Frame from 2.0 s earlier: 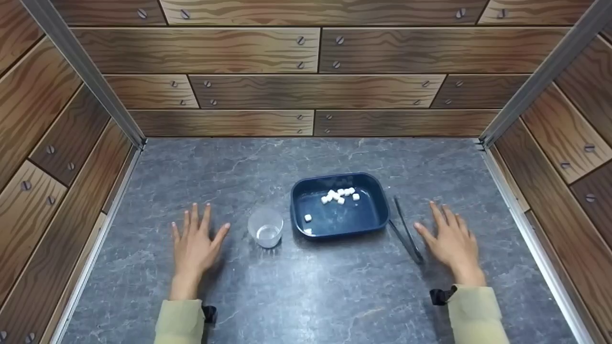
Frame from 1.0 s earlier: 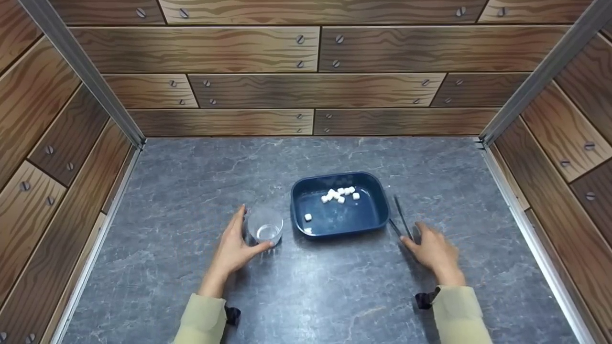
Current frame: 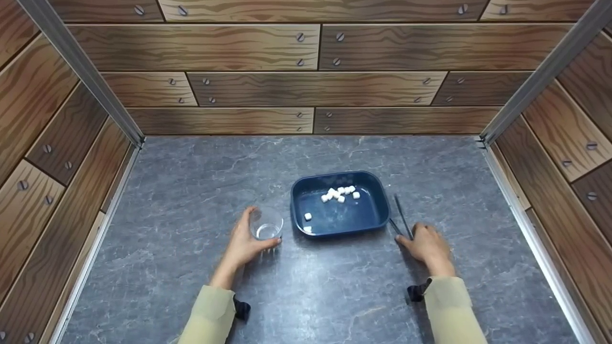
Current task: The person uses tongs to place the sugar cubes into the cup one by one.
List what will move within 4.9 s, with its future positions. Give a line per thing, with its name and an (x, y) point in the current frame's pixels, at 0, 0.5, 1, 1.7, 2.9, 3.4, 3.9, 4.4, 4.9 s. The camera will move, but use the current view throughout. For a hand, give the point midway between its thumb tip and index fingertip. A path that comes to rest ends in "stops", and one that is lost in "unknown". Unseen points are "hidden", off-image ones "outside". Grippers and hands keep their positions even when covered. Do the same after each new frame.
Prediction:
metal tongs: (406, 231) (407, 231) (409, 230) (413, 228) (422, 208) (401, 205) (382, 207) (363, 199) (343, 200)
right hand: (411, 238) (413, 237) (418, 240) (425, 243) (435, 220) (414, 219) (397, 221) (380, 208) (359, 208)

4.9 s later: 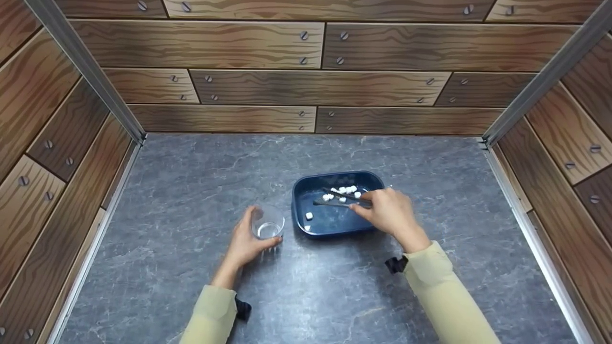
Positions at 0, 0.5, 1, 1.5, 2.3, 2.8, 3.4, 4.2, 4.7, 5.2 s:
metal tongs: (345, 200) (337, 209) (332, 212) (331, 213) (330, 216) (331, 215) (336, 210) (312, 210) (300, 216) (322, 201)
white sugar cube: (309, 215) (309, 215) (309, 215) (309, 215) (309, 216) (310, 213) (314, 204) (288, 200) (267, 225) (267, 225)
right hand: (361, 208) (353, 216) (347, 218) (347, 219) (346, 221) (349, 222) (353, 218) (332, 220) (318, 227) (339, 210)

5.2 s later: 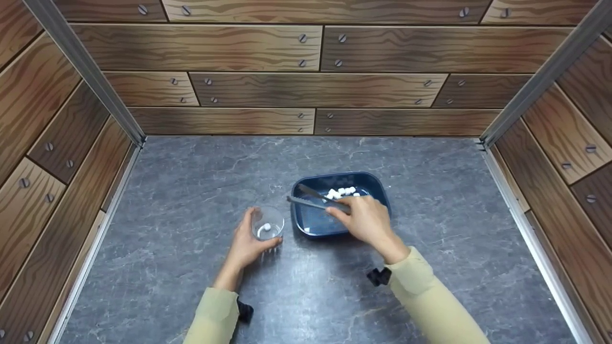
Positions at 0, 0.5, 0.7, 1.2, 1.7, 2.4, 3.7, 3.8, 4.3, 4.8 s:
metal tongs: (321, 202) (348, 193) (355, 193) (361, 200) (359, 206) (359, 207) (359, 207) (359, 208) (349, 209) (337, 209)
white sugar cube: (341, 200) (341, 200) (341, 200) (341, 200) (341, 200) (341, 200) (339, 202) (338, 203) (326, 201) (314, 199)
right hand: (338, 210) (364, 202) (371, 202) (377, 209) (376, 215) (375, 217) (376, 216) (375, 217) (365, 218) (354, 219)

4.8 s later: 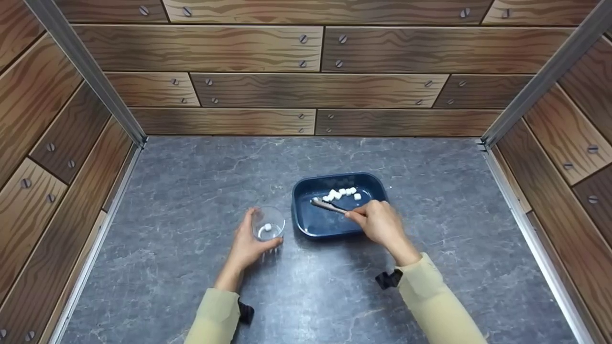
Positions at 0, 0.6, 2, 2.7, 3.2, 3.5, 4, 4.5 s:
metal tongs: (338, 209) (314, 217) (339, 215) (366, 208) (373, 207) stops
white sugar cube: (315, 200) (289, 208) (264, 237) stops
right hand: (354, 219) (332, 226) (355, 224) (384, 218) (389, 217) stops

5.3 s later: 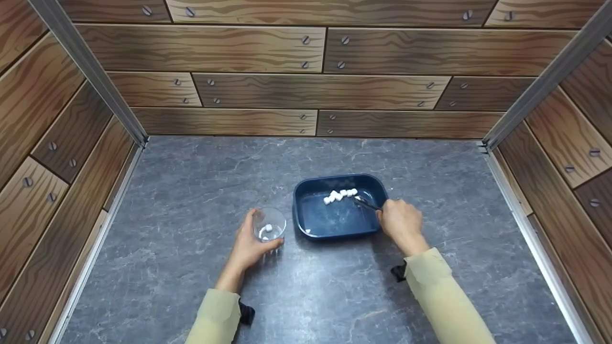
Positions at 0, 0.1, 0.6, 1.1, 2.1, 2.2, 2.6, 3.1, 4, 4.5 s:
metal tongs: (374, 207) (373, 210) (370, 211) (365, 213) (351, 211) (349, 211) (338, 215) (314, 222) (317, 218) (332, 214)
white sugar cube: (358, 198) (357, 199) (353, 201) (347, 201) (329, 198) (327, 198) (314, 202) (289, 209) (271, 232) (271, 232)
right hand: (390, 216) (390, 217) (385, 221) (379, 222) (368, 225) (367, 226) (355, 228) (334, 234) (333, 228) (349, 223)

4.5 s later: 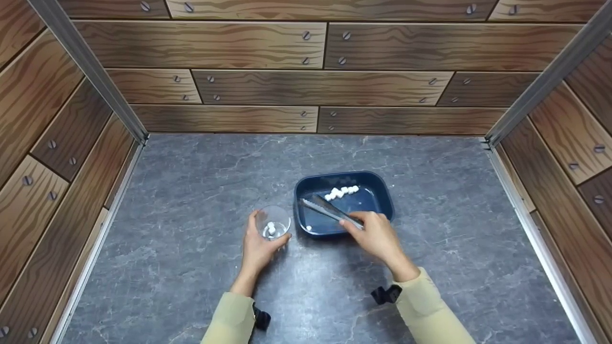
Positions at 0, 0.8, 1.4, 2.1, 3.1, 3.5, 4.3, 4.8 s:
metal tongs: (333, 211) (351, 213) (346, 212) (341, 207) (342, 205) (343, 207) (347, 211) (342, 211)
right hand: (350, 221) (368, 222) (365, 224) (359, 218) (358, 214) (358, 216) (364, 222) (358, 223)

